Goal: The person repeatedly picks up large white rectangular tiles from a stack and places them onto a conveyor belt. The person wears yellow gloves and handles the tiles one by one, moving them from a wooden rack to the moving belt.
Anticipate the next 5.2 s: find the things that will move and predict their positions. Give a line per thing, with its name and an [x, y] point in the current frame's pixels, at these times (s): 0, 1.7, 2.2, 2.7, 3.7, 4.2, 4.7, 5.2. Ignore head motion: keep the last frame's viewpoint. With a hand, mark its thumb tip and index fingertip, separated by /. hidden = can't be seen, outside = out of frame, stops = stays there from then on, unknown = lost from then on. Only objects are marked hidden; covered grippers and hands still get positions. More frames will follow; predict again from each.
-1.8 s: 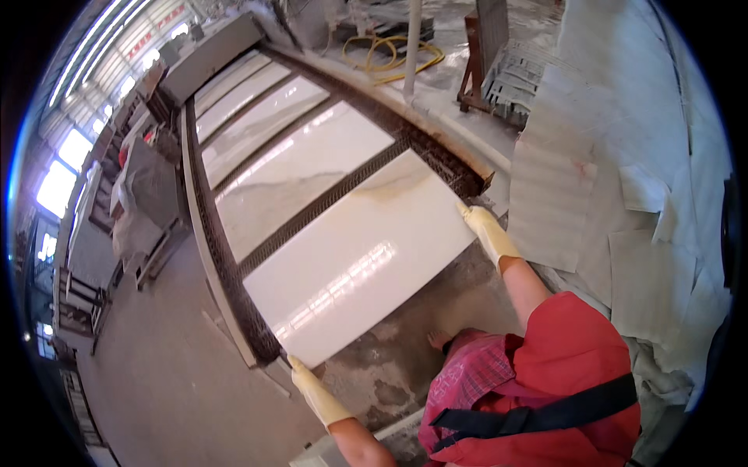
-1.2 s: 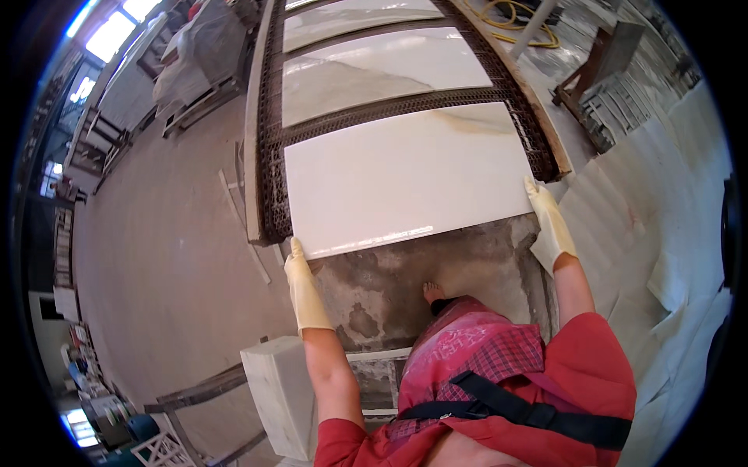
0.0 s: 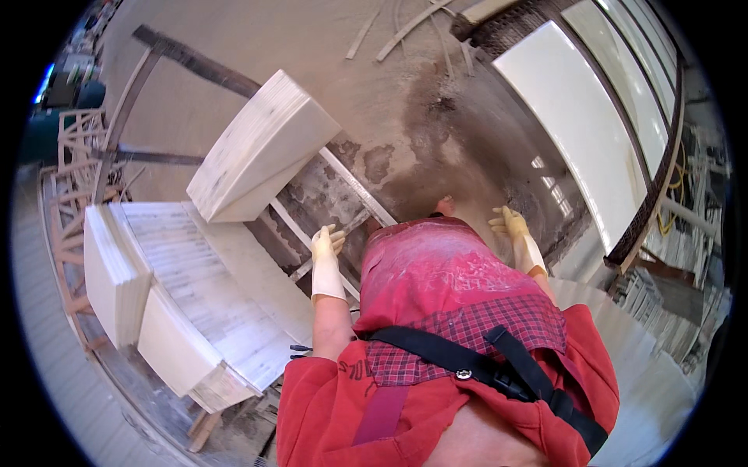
white marble tile with a diagonal gold vein: [280, 163] [280, 163] [280, 163] [280, 163] [268, 171] stops
left hand: [322, 227]/[332, 226] [330, 240]/[339, 239] [318, 245]/[323, 246] [303, 222]/[308, 223] [217, 221]/[225, 233] [211, 221]/[220, 230] stops
right hand: [503, 205]/[494, 209] [499, 177]/[490, 182] [508, 188]/[499, 193] [488, 168]/[480, 173] [320, 93]/[337, 97] [315, 96]/[328, 102] [321, 94]/[333, 102] [328, 92]/[338, 100]

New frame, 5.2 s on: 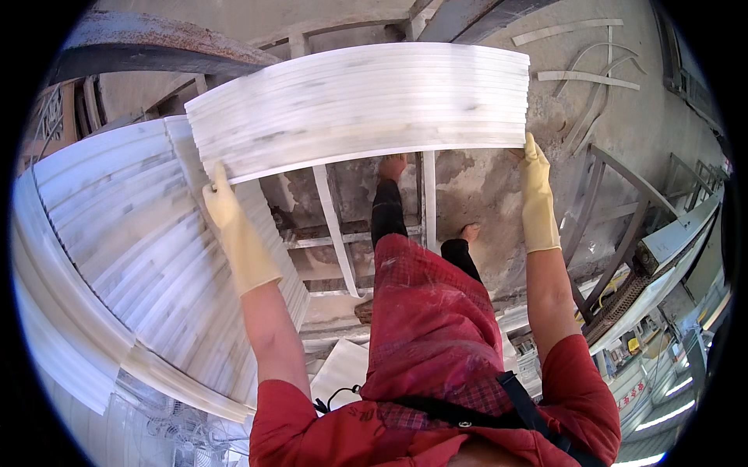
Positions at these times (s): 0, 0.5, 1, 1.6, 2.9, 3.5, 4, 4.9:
white marble tile with a diagonal gold vein: [374, 153] [373, 164] [377, 162] [405, 207] [585, 329] [592, 321] [591, 315] [592, 306]
left hand: [216, 169]/[221, 178] [225, 187]/[224, 187] [222, 185]/[228, 186] [235, 206]/[252, 213] [655, 295]/[648, 292] [670, 290]/[660, 274] [675, 292]/[672, 281] [633, 284]/[617, 265]
right hand: [529, 136]/[516, 136] [524, 157]/[516, 143] [501, 158]/[500, 151] [529, 215]/[518, 215] [568, 380]/[573, 378] [581, 374]/[584, 368] [587, 357]/[585, 353] [567, 379]/[567, 373]

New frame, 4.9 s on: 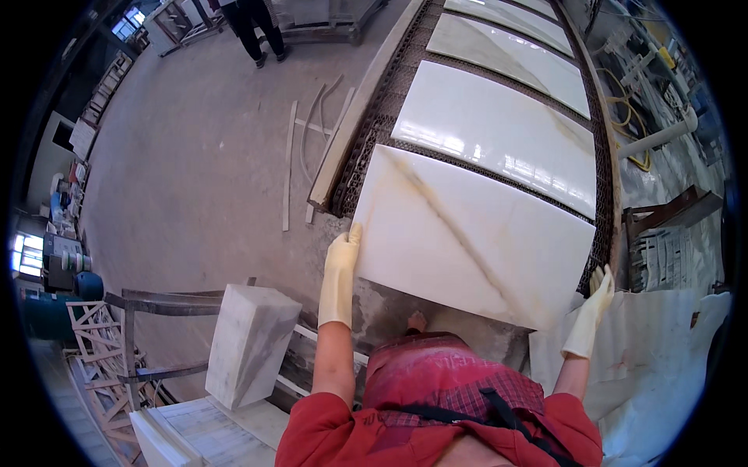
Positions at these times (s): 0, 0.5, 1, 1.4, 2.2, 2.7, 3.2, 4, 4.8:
white marble tile with a diagonal gold vein: [470, 237] [477, 240] [475, 257] [481, 253] [483, 240] [478, 238] [479, 229] [480, 224] [477, 216]
left hand: [358, 224]/[353, 240] [360, 218]/[352, 232] [359, 231]/[348, 246] [363, 226]/[349, 241] [371, 214]/[360, 228] [371, 211]/[362, 225] unknown
right hand: [610, 271]/[607, 265] [577, 290]/[561, 292] [581, 301]/[565, 304] [585, 302]/[568, 302] [589, 283]/[578, 291] [587, 279]/[578, 290] [589, 275]/[580, 287] [592, 269]/[581, 279] [590, 274]/[573, 289]

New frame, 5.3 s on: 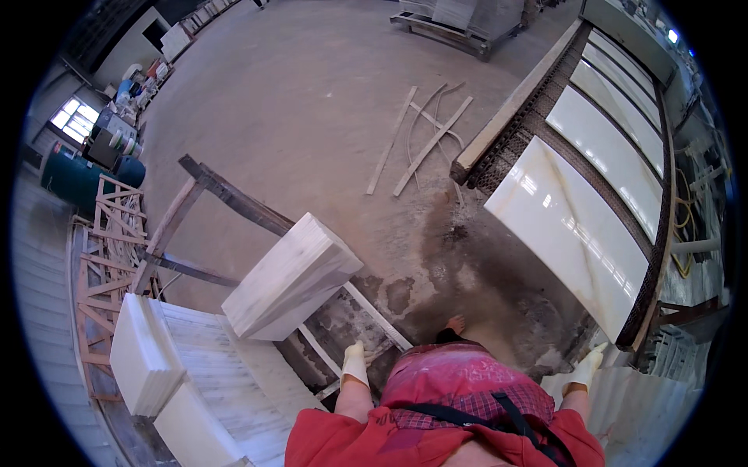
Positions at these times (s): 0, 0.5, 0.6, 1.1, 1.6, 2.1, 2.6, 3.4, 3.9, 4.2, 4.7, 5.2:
left hand: [359, 339]/[367, 345] [341, 344]/[351, 346] [338, 349]/[350, 353] [334, 364]/[346, 373] [343, 372]/[356, 379] [368, 379]/[376, 379] [351, 366]/[359, 366] [349, 373]/[357, 372] [340, 377]/[347, 376] [349, 365]/[355, 363] [358, 364]/[364, 365] [365, 365]/[370, 365]
right hand: [604, 339]/[590, 341] [506, 342]/[505, 347] [502, 342]/[501, 348] [486, 345]/[482, 349] [495, 350]/[490, 354] [513, 333]/[507, 337] [499, 330]/[492, 333] [477, 336]/[475, 340] [466, 328]/[463, 331] [475, 315]/[469, 316] [485, 327]/[479, 330] [481, 323]/[476, 325]

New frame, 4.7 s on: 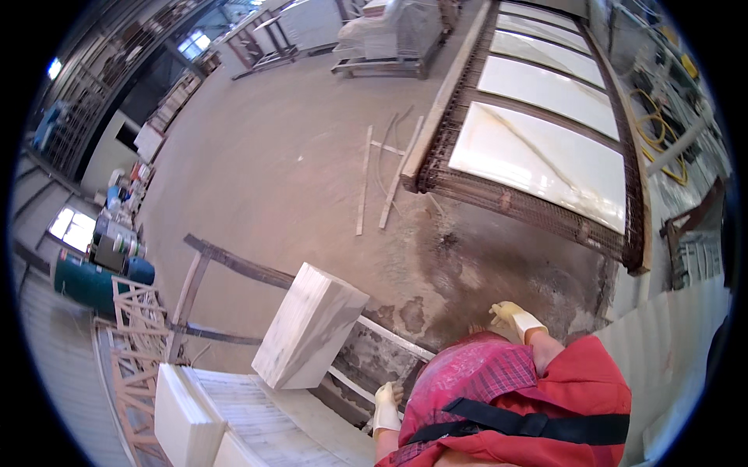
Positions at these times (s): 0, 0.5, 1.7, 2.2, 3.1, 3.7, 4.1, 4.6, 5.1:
right hand: [494, 305]/[491, 311] [488, 302]/[486, 307] [483, 311]/[482, 317] stops

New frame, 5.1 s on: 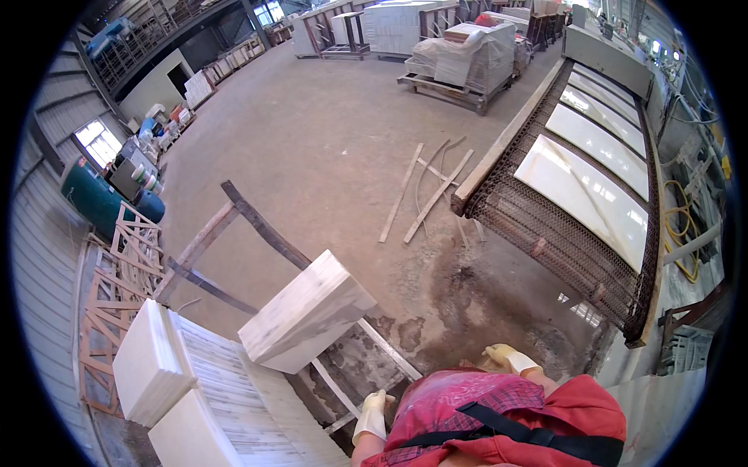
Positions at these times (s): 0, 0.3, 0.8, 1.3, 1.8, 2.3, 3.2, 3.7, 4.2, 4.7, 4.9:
left hand: [382, 390]/[392, 398] [379, 390]/[387, 394] [381, 394]/[386, 396] [384, 396]/[389, 398] [393, 392]/[397, 394] [403, 383]/[405, 383] [375, 397]/[380, 397] [312, 381]/[315, 386] [261, 364]/[261, 376] stops
right hand: [487, 349]/[484, 354] [487, 348]/[483, 354] [485, 347]/[483, 354] [485, 346]/[481, 353] [496, 345]/[492, 350] [509, 333]/[505, 340] [456, 340]/[458, 344] [370, 288]/[379, 284] [353, 268]/[362, 274] stops

